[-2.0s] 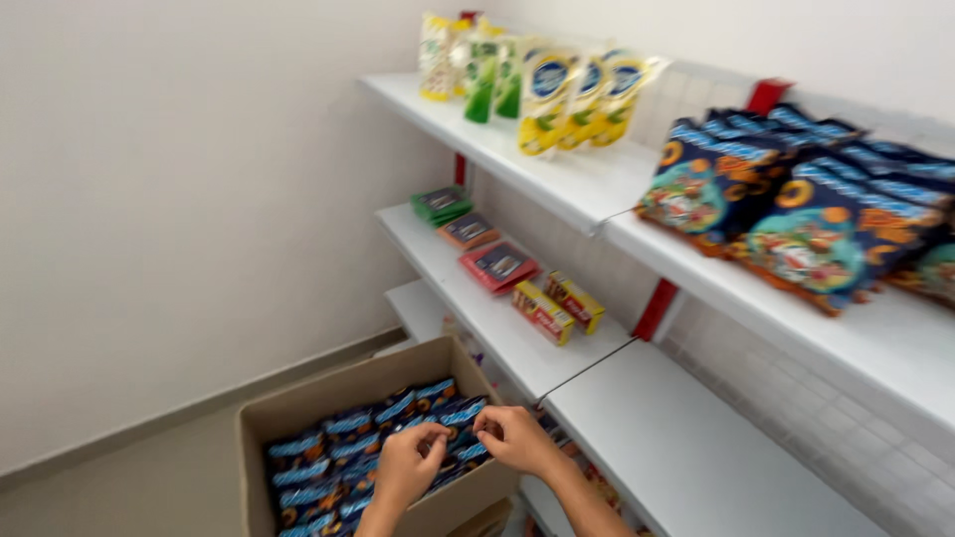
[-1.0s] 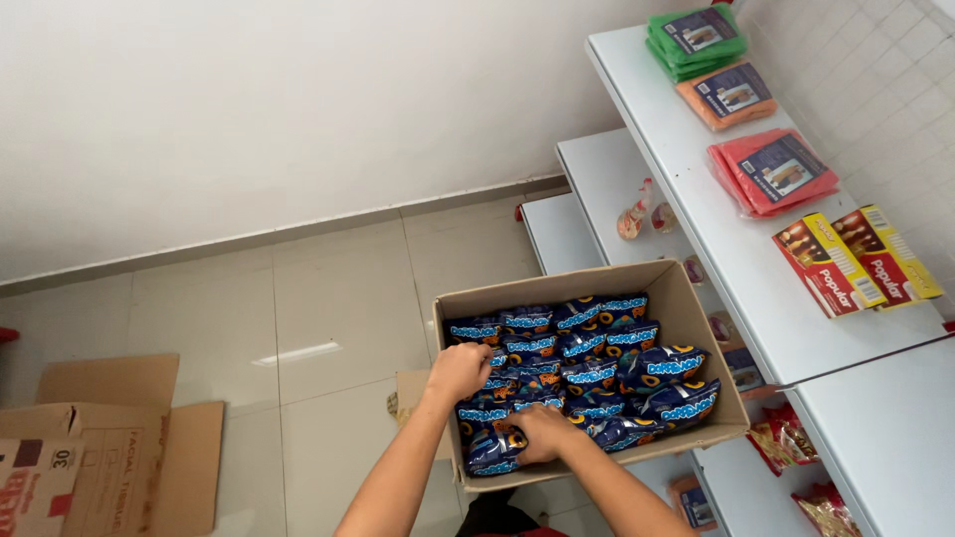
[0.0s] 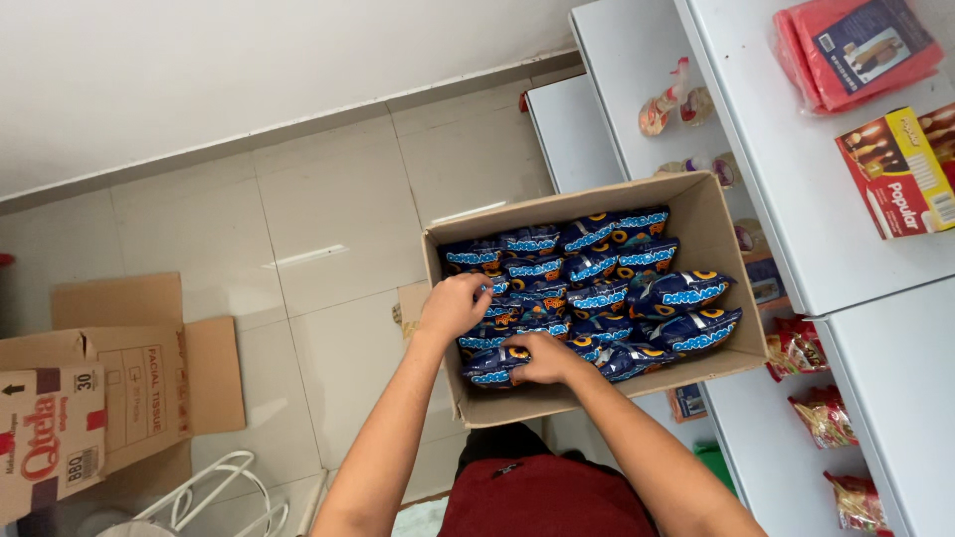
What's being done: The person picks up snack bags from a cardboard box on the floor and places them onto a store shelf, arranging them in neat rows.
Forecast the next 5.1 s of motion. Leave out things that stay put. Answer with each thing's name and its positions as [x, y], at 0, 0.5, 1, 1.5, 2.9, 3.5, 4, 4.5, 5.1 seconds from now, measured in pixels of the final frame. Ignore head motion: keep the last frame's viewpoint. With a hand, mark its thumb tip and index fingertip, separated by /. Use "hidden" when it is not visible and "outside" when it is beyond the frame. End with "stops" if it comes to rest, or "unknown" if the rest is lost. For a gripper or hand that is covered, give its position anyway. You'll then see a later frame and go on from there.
blue Doraemon snack bag: [497, 365] [527, 313] [574, 287] [612, 276] [641, 289] [654, 307] [659, 313] [767, 387] outside
left hand: [490, 294]/[493, 288] [535, 338]/[520, 288] [598, 289]/[558, 252] [612, 285]/[607, 254] [646, 322]/[610, 268] [633, 336]/[624, 275] [635, 334]/[626, 287] [732, 384]/[729, 326] outside
right hand: [512, 376]/[501, 346] [540, 313]/[538, 300] [578, 294]/[597, 260] [621, 297]/[656, 261] [632, 305]/[659, 276] [655, 332]/[668, 292] [673, 330]/[677, 290] [772, 402]/[788, 349] outside

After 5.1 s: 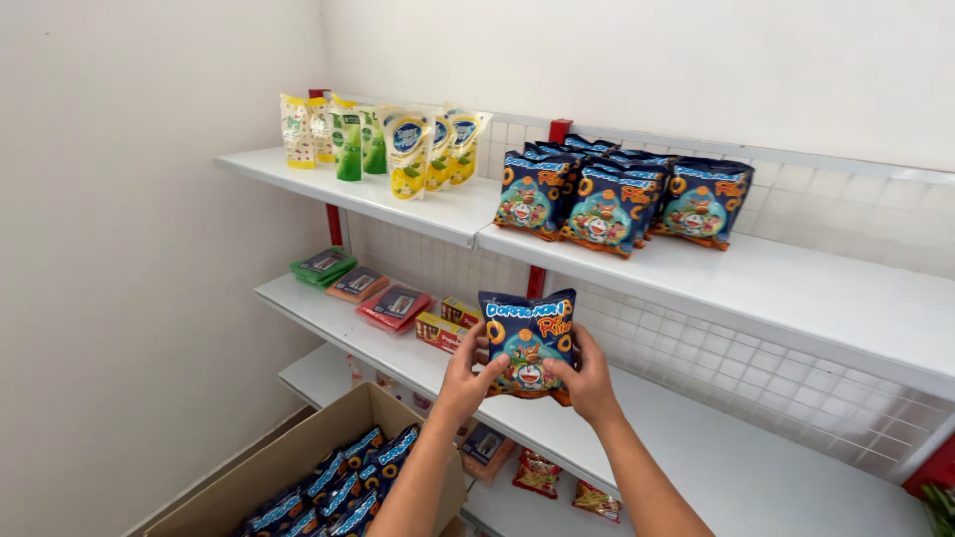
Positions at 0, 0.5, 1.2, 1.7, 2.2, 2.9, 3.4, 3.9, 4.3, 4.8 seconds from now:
blue Doraemon snack bag: [527, 346] [696, 265] [857, 238] [930, 249] [816, 211] [705, 210] [702, 209] [707, 207] [708, 198] hidden
left hand: [507, 358]/[488, 324] [668, 268]/[640, 228] [839, 250]/[805, 207] [889, 269]/[880, 211] [783, 233]/[770, 180] [673, 230]/[661, 188] [677, 242]/[670, 197] [681, 253]/[682, 214] [616, 299]/[627, 294] [361, 488]/[367, 492]
right hand: [540, 363]/[552, 323] [700, 283]/[736, 243] [853, 263]/[910, 236] [927, 278]/outside [822, 237]/[862, 214] [707, 228]/[736, 208] [708, 235]/[737, 216] [728, 246]/[746, 224] [633, 288]/[631, 286] [402, 471]/[402, 474]

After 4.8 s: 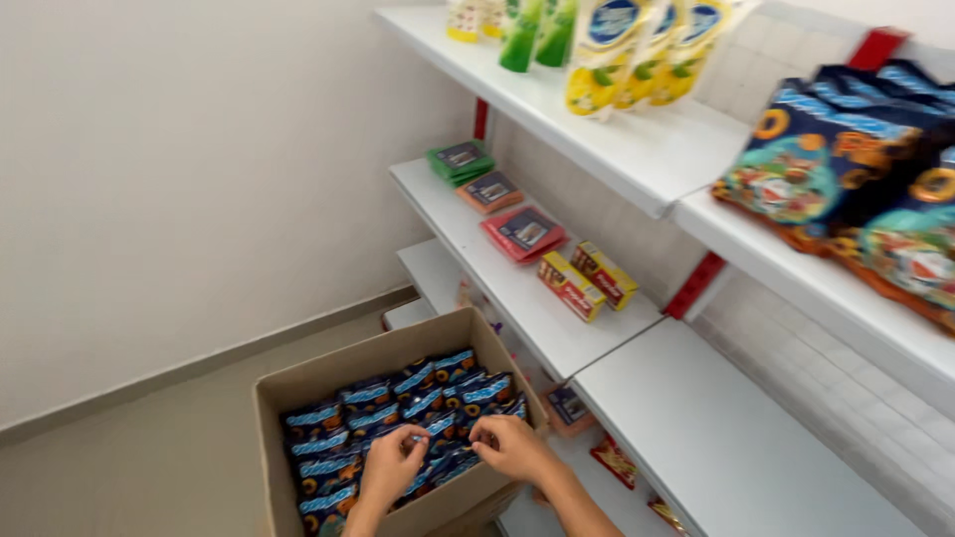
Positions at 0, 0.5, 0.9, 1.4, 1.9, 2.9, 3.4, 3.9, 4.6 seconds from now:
blue Doraemon snack bag: [486, 392] [486, 392] [486, 392] [486, 390] [471, 395] [403, 389] [407, 392] [410, 390] [414, 379]
left hand: [429, 434]/[434, 437] [305, 427]/[312, 428] [381, 424]/[387, 426] [480, 411]/[466, 387] [474, 410]/[464, 392] [402, 404]/[393, 377] [382, 378]/[396, 381] [391, 388]/[398, 374] [405, 398]/[400, 380]
right hand: [473, 439]/[472, 441] [424, 484]/[420, 488] [454, 466]/[449, 468] [532, 413]/[531, 409] [524, 414]/[523, 407] [421, 416]/[426, 374] [436, 386]/[433, 380] [440, 388]/[438, 381] [427, 403]/[433, 381]

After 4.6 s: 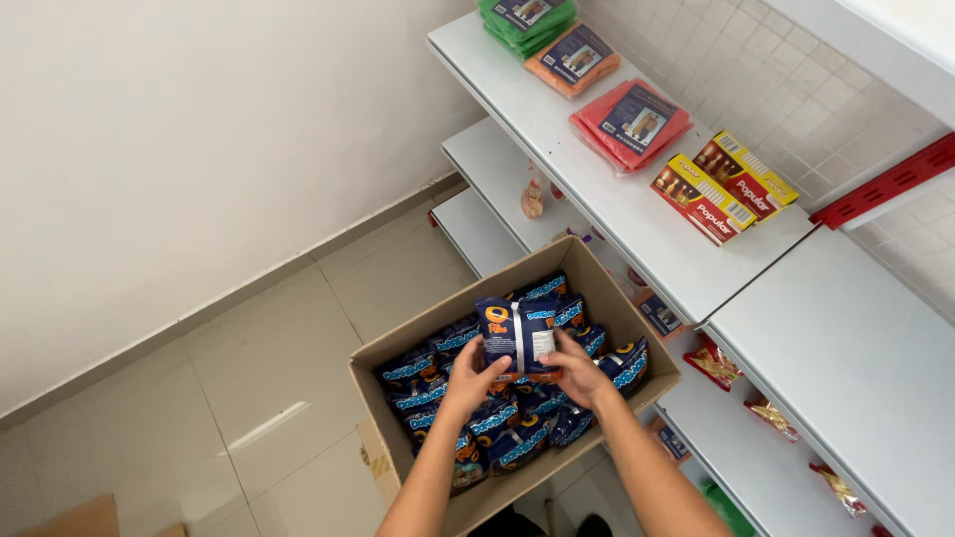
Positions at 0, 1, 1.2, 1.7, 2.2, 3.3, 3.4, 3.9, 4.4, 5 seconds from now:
blue Doraemon snack bag: [518, 336] [504, 335] [502, 337] [545, 361] [627, 393] outside outside outside outside outside
left hand: [512, 361]/[498, 333] [534, 352]/[492, 329] [512, 347]/[479, 334] [535, 371]/[518, 340] [593, 398]/[573, 362] outside outside outside outside outside
right hand: [538, 363]/[535, 331] [509, 382]/[523, 339] [532, 364]/[523, 347] [563, 369]/[571, 326] [658, 427]/[671, 356] unknown

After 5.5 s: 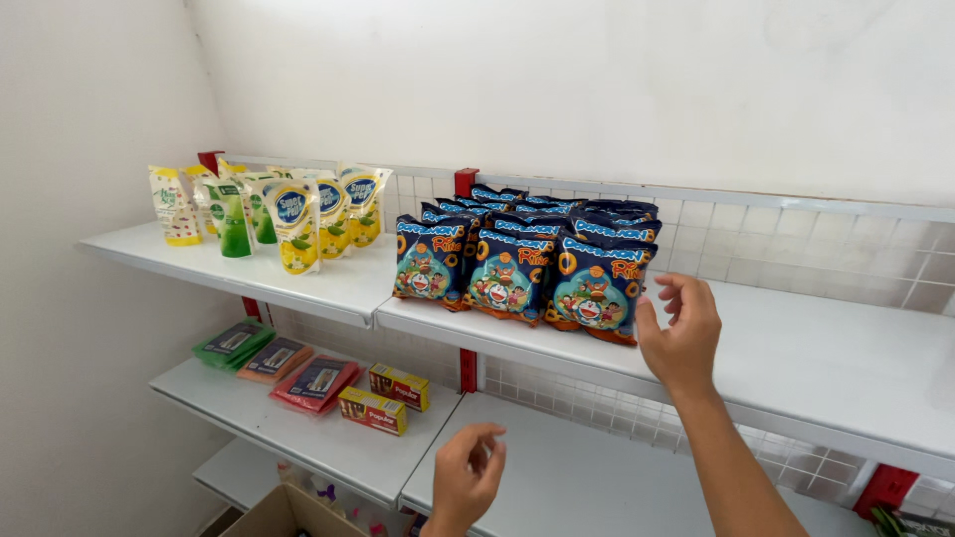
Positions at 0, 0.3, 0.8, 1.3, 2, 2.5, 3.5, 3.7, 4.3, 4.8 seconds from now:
left hand: [502, 448]/[506, 435] outside outside outside outside outside outside outside outside outside
right hand: [638, 303]/[654, 282] [461, 478]/[453, 480] outside outside outside outside outside outside outside outside

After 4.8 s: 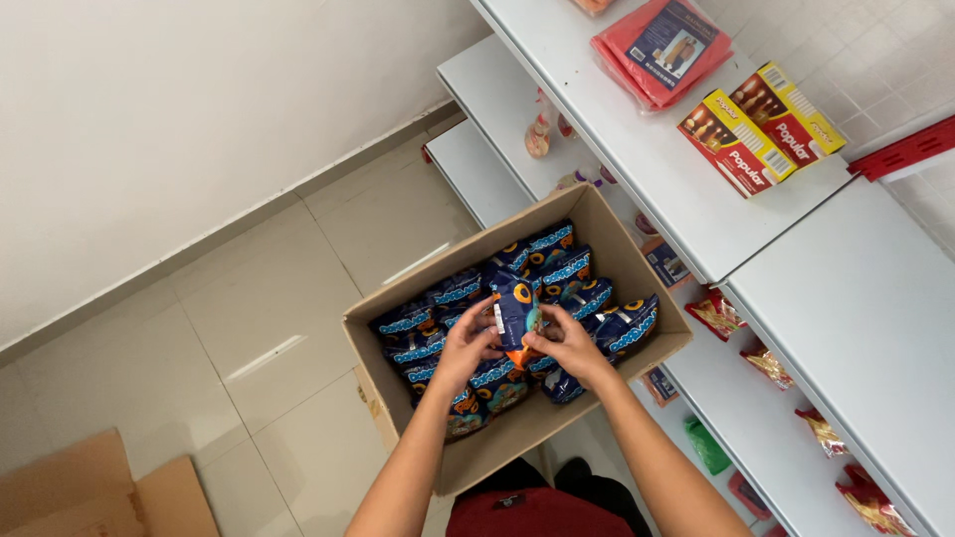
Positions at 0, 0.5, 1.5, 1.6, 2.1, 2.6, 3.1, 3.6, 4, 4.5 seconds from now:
blue Doraemon snack bag: [516, 318] [516, 325] [525, 318] [525, 318] [521, 307] [536, 315] [602, 344] [794, 438] outside hidden
left hand: [493, 325]/[493, 301] [528, 338]/[482, 300] [515, 345]/[484, 295] [515, 346]/[486, 295] [525, 336]/[490, 287] [525, 333]/[508, 301] [587, 371]/[550, 314] [758, 451]/[740, 375] outside unknown
right hand: [521, 337]/[535, 308] [536, 343]/[537, 310] [536, 349]/[540, 305] [535, 350]/[541, 305] [524, 334]/[542, 298] [573, 313]/[552, 305] [613, 367]/[618, 325] [833, 477]/[827, 412] outside unknown

